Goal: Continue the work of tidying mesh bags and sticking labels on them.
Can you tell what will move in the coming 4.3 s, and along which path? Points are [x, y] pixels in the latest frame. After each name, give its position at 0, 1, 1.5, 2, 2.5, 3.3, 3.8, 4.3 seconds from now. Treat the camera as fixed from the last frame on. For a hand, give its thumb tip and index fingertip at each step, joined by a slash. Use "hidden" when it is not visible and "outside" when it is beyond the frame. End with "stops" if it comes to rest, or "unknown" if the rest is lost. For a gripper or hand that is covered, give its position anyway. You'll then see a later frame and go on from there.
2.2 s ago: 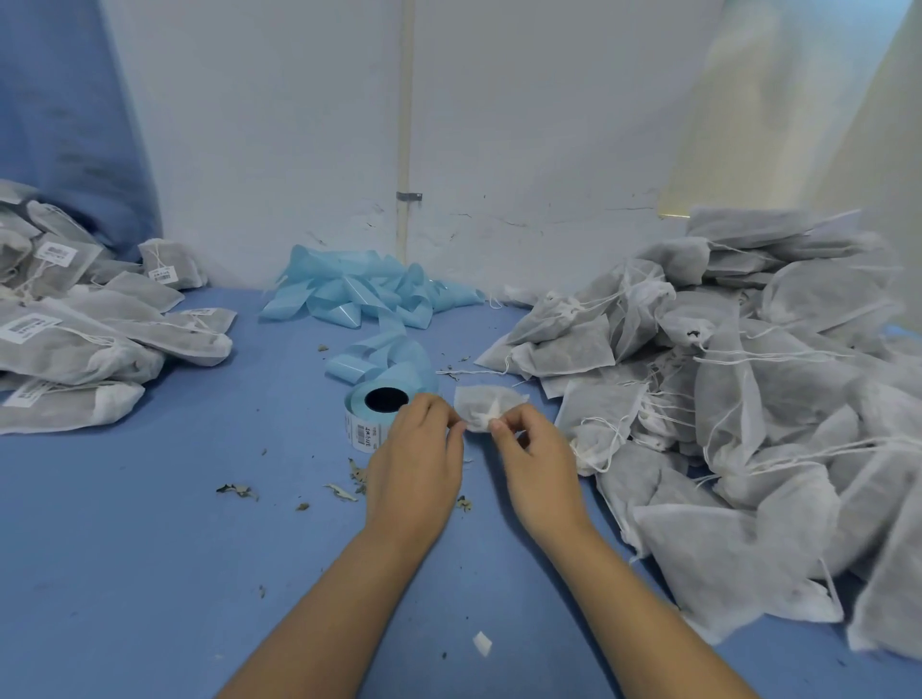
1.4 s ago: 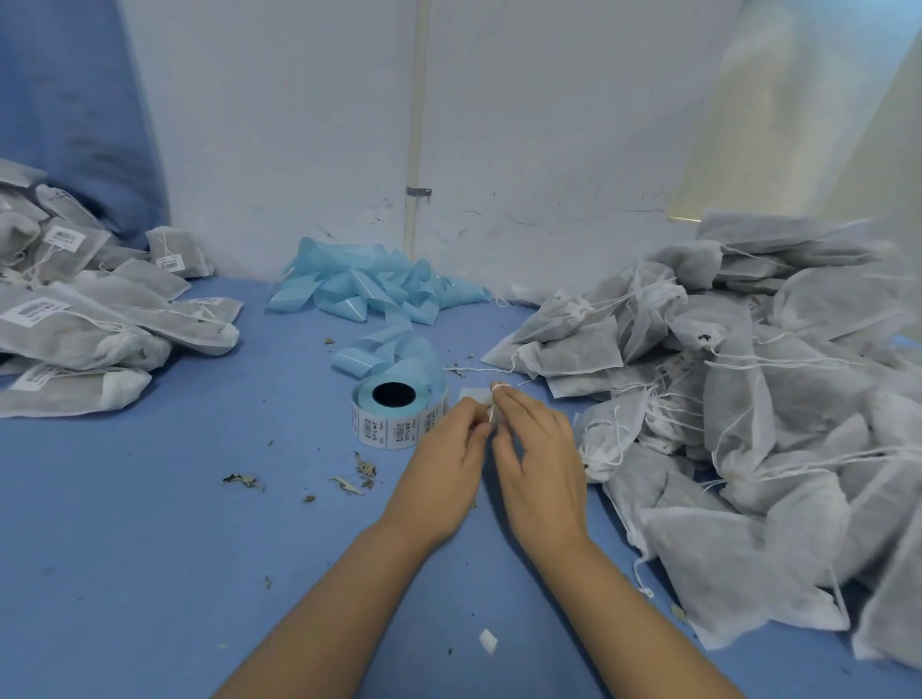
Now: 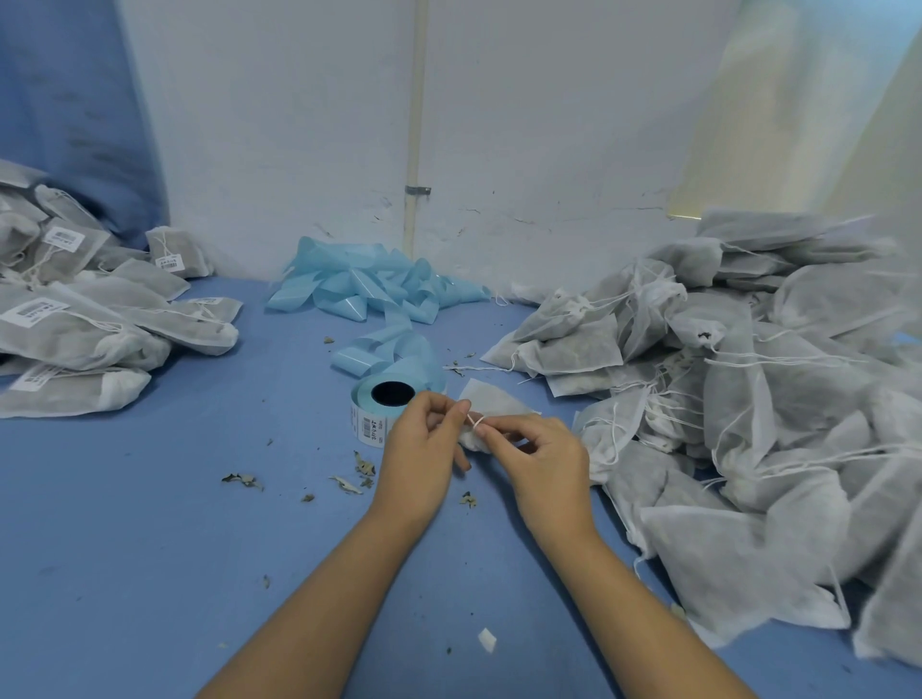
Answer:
white mesh drawstring bag: [491, 409] [494, 398] [492, 402] [489, 400] [483, 417] [463, 400] [460, 399] [435, 389]
left hand: [463, 399]/[464, 417] [489, 419]/[493, 423] [481, 422]/[487, 423] [460, 462]/[499, 431] [472, 418]/[479, 403] [412, 376]/[433, 368] [464, 394]/[443, 372] [428, 385]/[420, 365]
right hand: [478, 425]/[471, 421] [508, 411]/[503, 416] [521, 405]/[523, 408] [530, 399]/[528, 412] [548, 409]/[545, 413] [489, 420]/[494, 420] [485, 421]/[491, 422] [454, 453]/[460, 452]

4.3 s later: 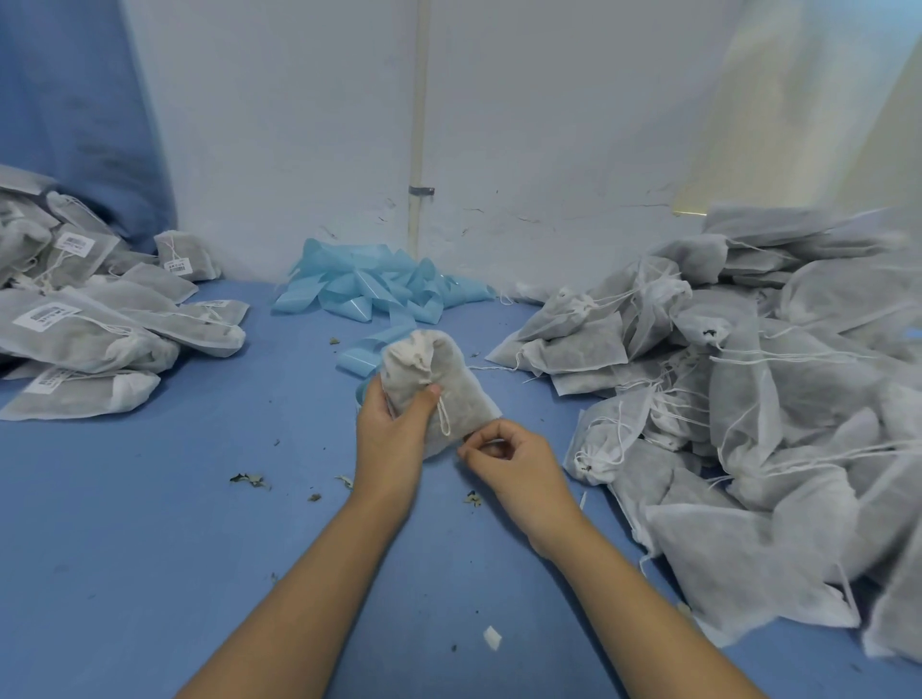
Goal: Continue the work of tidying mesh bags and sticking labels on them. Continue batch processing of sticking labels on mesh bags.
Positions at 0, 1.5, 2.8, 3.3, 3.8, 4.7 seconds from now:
white mesh drawstring bag: [439, 389] [423, 458] [415, 457] [397, 390] [388, 385] [439, 379]
blue roll of barcode labels: [377, 401] [324, 407] stops
white barcode label: hidden [448, 416] [489, 397] [417, 397] [403, 407] [445, 408]
left hand: [432, 385]/[424, 365] [404, 429]/[418, 418] [401, 429]/[430, 404] [400, 390]/[396, 364] [386, 380]/[379, 363] [440, 411]/[443, 402]
right hand: [459, 453]/[465, 452] [501, 411]/[492, 412] [506, 394]/[498, 388] [435, 411]/[428, 394] [422, 428]/[411, 411] [459, 393]/[451, 397]

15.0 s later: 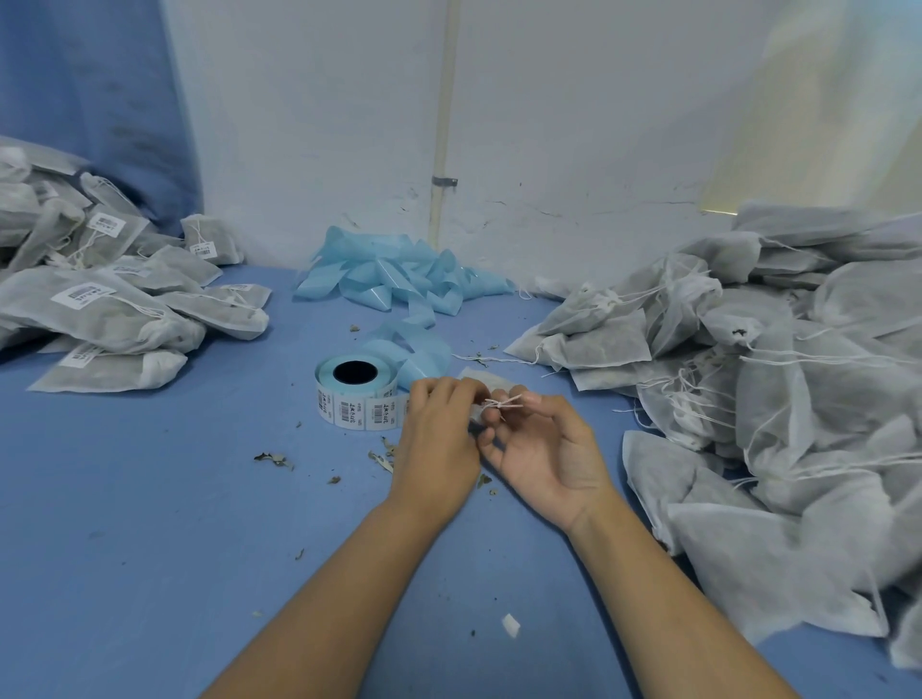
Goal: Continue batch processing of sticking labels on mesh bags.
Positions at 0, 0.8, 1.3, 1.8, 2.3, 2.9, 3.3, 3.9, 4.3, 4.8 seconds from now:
white mesh drawstring bag: [486, 389] [474, 370] [467, 369] [462, 375] [433, 425] [446, 447] [458, 454] [456, 449] [450, 445] [440, 423]
white barcode label: hidden hidden hidden hidden hidden hidden hidden hidden [514, 401] [519, 380]
left hand: [471, 422]/[485, 392] [429, 364]/[433, 355] [437, 360]/[428, 346] [465, 376]/[417, 337] [416, 401]/[427, 387] [438, 440]/[468, 394] [452, 449]/[484, 405] [448, 444]/[475, 409] [442, 437]/[463, 414] [431, 414]/[442, 363]

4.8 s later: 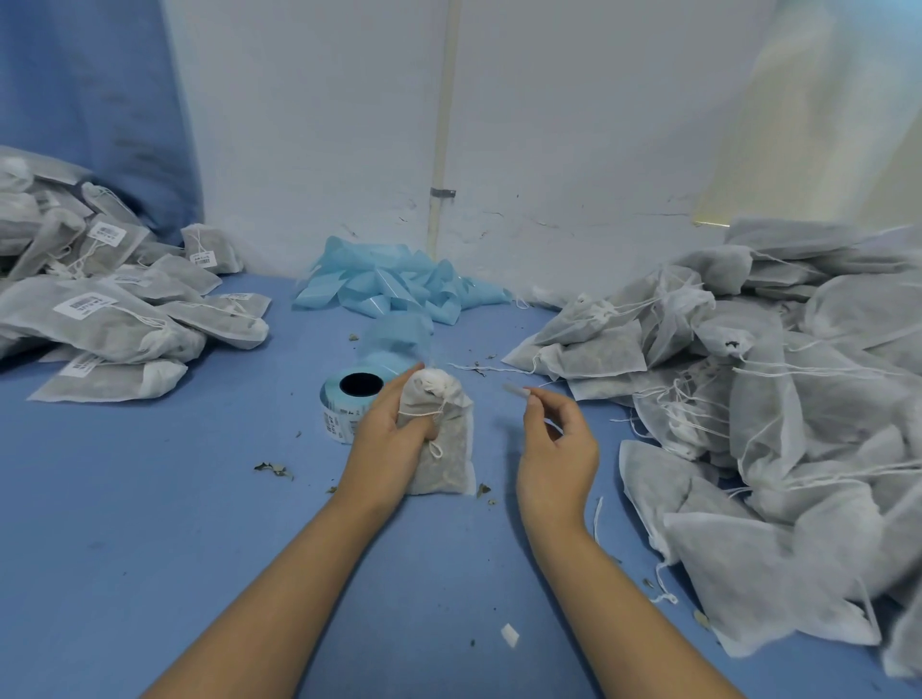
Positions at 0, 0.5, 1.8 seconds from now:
white mesh drawstring bag: [439, 432] [425, 395] [446, 408]
white barcode label: [517, 391] [453, 392] [448, 431]
left hand: [431, 424]/[441, 373] [433, 383]/[424, 352] [448, 386]/[448, 373]
right hand: [535, 399]/[526, 388] [475, 408]/[466, 391] [446, 416]/[466, 387]

